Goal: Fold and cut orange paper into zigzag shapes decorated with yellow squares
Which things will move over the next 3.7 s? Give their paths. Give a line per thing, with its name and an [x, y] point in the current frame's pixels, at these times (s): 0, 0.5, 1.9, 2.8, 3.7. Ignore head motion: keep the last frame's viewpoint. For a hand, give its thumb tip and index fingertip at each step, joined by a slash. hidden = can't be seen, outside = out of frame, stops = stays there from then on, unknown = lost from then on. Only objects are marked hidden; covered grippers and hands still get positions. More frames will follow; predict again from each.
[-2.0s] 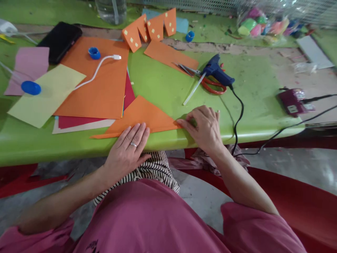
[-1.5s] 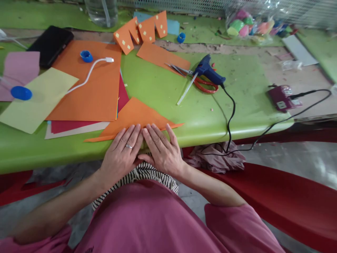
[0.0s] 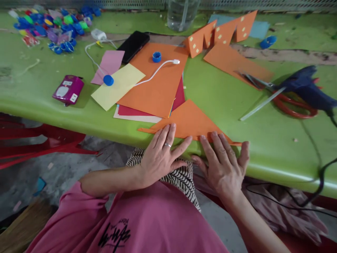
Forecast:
folded orange paper triangle: [190, 122] [189, 123] [189, 123] [197, 135] [192, 108]
left hand: [186, 162]/[187, 133] [169, 155]/[165, 131] [174, 160]/[170, 127] [167, 150]/[173, 140] [181, 111]/[179, 110]
right hand: [192, 154]/[203, 136] [190, 154]/[203, 135] [195, 156]/[214, 136] [219, 157]/[215, 154] [223, 99]/[219, 76]

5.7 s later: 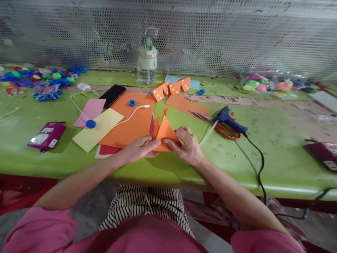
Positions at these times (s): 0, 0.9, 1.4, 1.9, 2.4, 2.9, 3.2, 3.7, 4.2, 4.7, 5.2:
folded orange paper triangle: [166, 136] [168, 145] [170, 147] [172, 152] [160, 143] [159, 144] [160, 146] [160, 130] [161, 146] [161, 149] [164, 152]
right hand: [164, 139]/[178, 146] [163, 127]/[166, 126] [163, 131]/[164, 124] [165, 130]/[167, 129] [165, 139]/[166, 139] [152, 172]/[149, 184] [153, 180]/[153, 192] [156, 153]/[150, 157] [159, 130]/[160, 130] [161, 128]/[166, 116] [162, 126]/[161, 125]

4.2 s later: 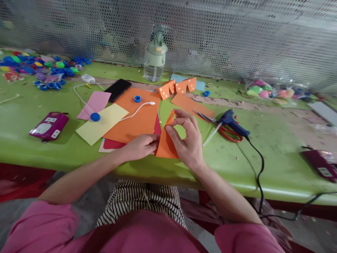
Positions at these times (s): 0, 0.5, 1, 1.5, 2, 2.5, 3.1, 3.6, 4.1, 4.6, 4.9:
folded orange paper triangle: [167, 144] [168, 147] [172, 150] [157, 129] [151, 121] [152, 122] [151, 123] [154, 124] [154, 114] [156, 114] [156, 112]
left hand: [160, 144]/[164, 149] [166, 142]/[154, 149] [166, 142]/[153, 149] [152, 122]/[142, 131] [142, 114]/[144, 116] [139, 114]/[141, 119] unknown
right hand: [168, 127]/[169, 127] [170, 126]/[175, 114] [172, 123]/[170, 123] [161, 136]/[164, 126] [171, 132]/[177, 132] [175, 131]/[184, 126] [175, 132]/[177, 129] [174, 134]/[175, 133] stops

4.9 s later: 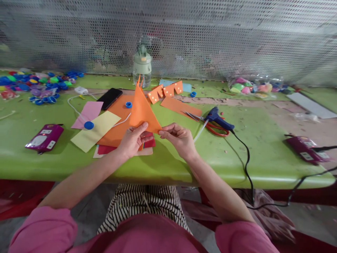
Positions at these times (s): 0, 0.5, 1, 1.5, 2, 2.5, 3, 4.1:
folded orange paper triangle: [143, 115] [144, 115] [142, 117] [141, 120] [145, 113] [144, 119] [161, 127] [152, 128]
left hand: [149, 122]/[145, 124] [148, 120]/[142, 122] [151, 125]/[145, 125] [157, 134]/[154, 133] [147, 124]/[138, 128] [150, 126]/[146, 125] [162, 137]/[156, 132] [150, 124]/[142, 132]
right hand: [159, 133]/[162, 132] [159, 133]/[162, 132] [158, 134]/[161, 133] [158, 135]/[160, 134] [160, 132]/[163, 132] [159, 133]/[161, 130] [165, 127]/[165, 130] [154, 140]/[155, 141]

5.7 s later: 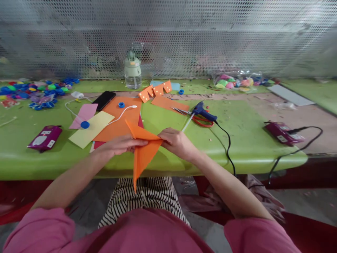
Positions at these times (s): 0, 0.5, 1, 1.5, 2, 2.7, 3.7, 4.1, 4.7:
folded orange paper triangle: [145, 145] [151, 137] [155, 132] [141, 127] [150, 132] [149, 136] [156, 142] [156, 139] [152, 137]
left hand: [149, 144]/[149, 141] [147, 140]/[153, 139] [153, 145]/[151, 153] [149, 139]/[150, 146] [159, 145]/[154, 158] [155, 149]/[155, 150] [152, 142]/[152, 135] [153, 131]/[156, 125] [154, 129]/[153, 125]
right hand: [157, 139]/[158, 144] [160, 140]/[163, 144] [158, 150]/[155, 145] [158, 145]/[157, 141] [160, 144]/[160, 152] [176, 138]/[170, 137] [165, 139]/[178, 148] [161, 146]/[169, 159] [212, 120]/[208, 117]

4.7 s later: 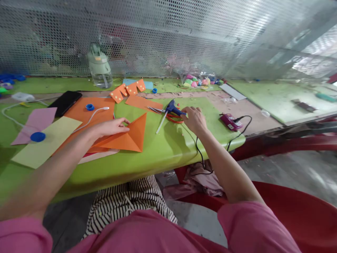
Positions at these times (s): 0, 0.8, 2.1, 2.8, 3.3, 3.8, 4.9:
folded orange paper triangle: [128, 138] [127, 137] [139, 127] [111, 124] [121, 127] stops
blue hot glue gun: [174, 109] [191, 118] [188, 121] stops
scissors with red and yellow handles: [167, 115] [167, 115] [173, 123] [148, 182] [143, 175] [142, 172] [143, 171]
left hand: [129, 130]/[129, 126] [128, 129]/[128, 128] [80, 116]/[102, 119] [105, 127]/[107, 122] [113, 131]/[119, 132] stops
right hand: [182, 115]/[179, 113] [202, 121]/[198, 117] [149, 130]/[161, 131] [149, 204]/[143, 188] [149, 193]/[140, 184] [147, 188]/[139, 181] [147, 186]/[139, 181]

